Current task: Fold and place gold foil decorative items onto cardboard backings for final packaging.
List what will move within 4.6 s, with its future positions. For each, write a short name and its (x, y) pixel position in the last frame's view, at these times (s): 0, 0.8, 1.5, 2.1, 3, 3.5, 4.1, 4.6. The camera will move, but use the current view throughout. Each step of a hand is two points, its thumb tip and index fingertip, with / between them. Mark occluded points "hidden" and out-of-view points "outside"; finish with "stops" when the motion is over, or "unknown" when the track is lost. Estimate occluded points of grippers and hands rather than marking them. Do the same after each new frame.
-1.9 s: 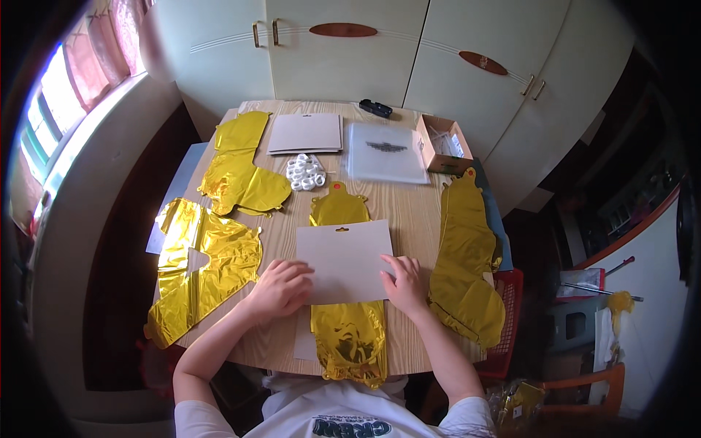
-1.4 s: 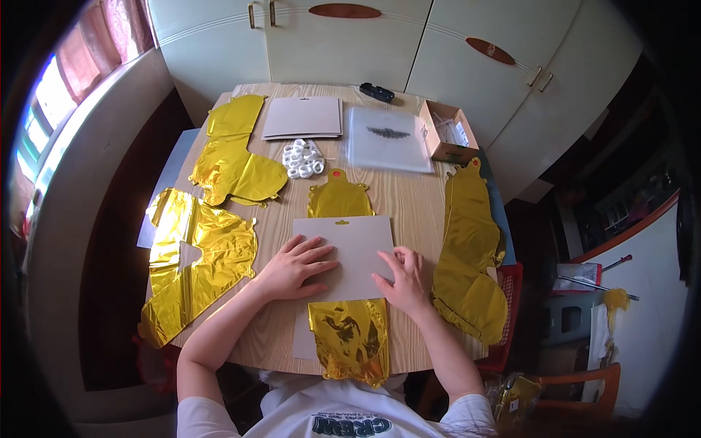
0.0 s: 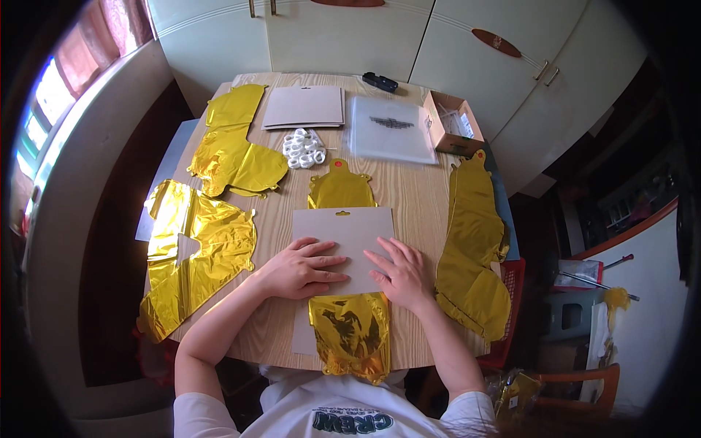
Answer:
grey cardboard backing card with hang slot: (343, 250) (347, 249) (307, 229) (303, 227) (303, 227) (301, 250) stops
gold foil balloon with red valves: (348, 312) (351, 314) (350, 251) (345, 251) (344, 249) (344, 247) stops
left hand: (326, 289)/(347, 278) (327, 291)/(346, 279) (311, 277)/(332, 269) (309, 275)/(332, 269) (319, 273)/(313, 255) (377, 342)/(371, 289) (367, 338)/(358, 284) unknown
right hand: (371, 273)/(368, 251) (390, 381)/(367, 346) (371, 222)/(373, 220) (365, 298)/(387, 244) (367, 283)/(387, 245) (372, 278)/(386, 244) (372, 274)/(384, 242) (366, 261)/(373, 218)

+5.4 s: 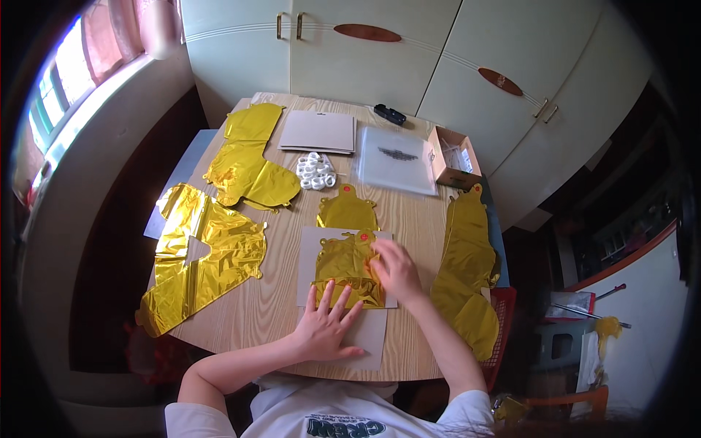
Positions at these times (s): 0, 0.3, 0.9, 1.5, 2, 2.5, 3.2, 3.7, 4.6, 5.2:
grey cardboard backing card with hang slot: (309, 261) (309, 261) (309, 261) (309, 261) (309, 261) (309, 261) (309, 261) (309, 261) (312, 259) (310, 299)
gold foil balloon with red valves: (346, 261) (351, 260) (350, 262) (349, 260) (349, 260) (346, 260) (345, 260) (344, 260) (351, 260) (351, 293)
right hand: (373, 265)/(373, 246) (369, 321)/(367, 308) (375, 313)/(375, 297) (372, 255)/(378, 239) (371, 234)/(371, 229) (363, 263)/(360, 254) (352, 279)/(364, 254) (358, 246)/(369, 225) (370, 239)/(379, 236) (387, 273)/(387, 269)

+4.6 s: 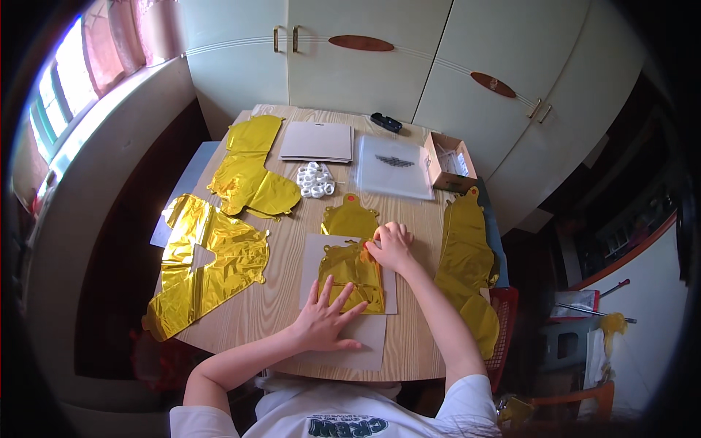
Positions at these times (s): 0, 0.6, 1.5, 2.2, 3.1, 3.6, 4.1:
grey cardboard backing card with hang slot: (312, 265) (311, 302) (442, 274) stops
gold foil balloon with red valves: (350, 265) (351, 296) (355, 291) (354, 290) (355, 294) stops
left hand: (361, 345)/(364, 302) (361, 384)/(359, 342) (361, 386)/(363, 343) stops
right hand: (368, 244)/(378, 241) (385, 277)/(385, 272) (485, 272)/(486, 263) (376, 309)/(389, 285) (332, 265)/(341, 267) (330, 264)/(337, 264) (329, 263)/(335, 264)

